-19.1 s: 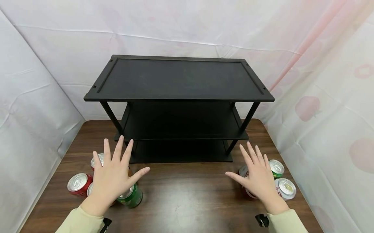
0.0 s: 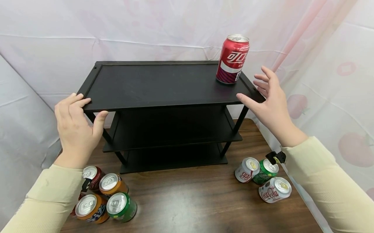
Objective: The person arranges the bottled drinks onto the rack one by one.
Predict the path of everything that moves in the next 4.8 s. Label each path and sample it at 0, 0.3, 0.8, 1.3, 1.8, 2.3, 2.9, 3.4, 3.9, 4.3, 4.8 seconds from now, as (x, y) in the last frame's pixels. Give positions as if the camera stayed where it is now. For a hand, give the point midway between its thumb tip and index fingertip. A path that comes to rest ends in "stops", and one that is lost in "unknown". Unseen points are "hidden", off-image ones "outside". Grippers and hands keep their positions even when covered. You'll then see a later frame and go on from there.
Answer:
right hand: (251, 79) (252, 85) (253, 96) (255, 104) (254, 112) (252, 119) (249, 128) (249, 135) (247, 143) (246, 149) (243, 155)

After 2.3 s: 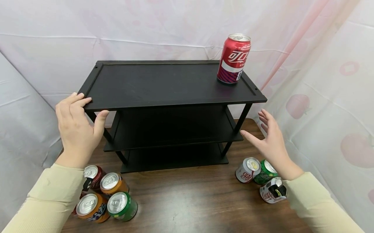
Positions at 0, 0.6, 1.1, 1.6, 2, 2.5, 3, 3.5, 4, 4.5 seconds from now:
right hand: (253, 119) (251, 127) (250, 135) (248, 143) (247, 149) (244, 155) (241, 167) (245, 170) stops

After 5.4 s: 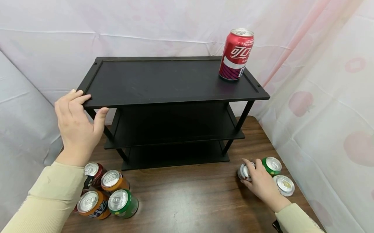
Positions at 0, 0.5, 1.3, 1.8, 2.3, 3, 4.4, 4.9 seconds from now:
silver Diet Coke can: (245, 171) (244, 171) (245, 172) (246, 171) (248, 166) (252, 155) (252, 136) (250, 127)
right hand: (243, 172) (243, 171) (244, 172) (246, 172) (247, 164) (252, 151) (253, 131) (251, 121)

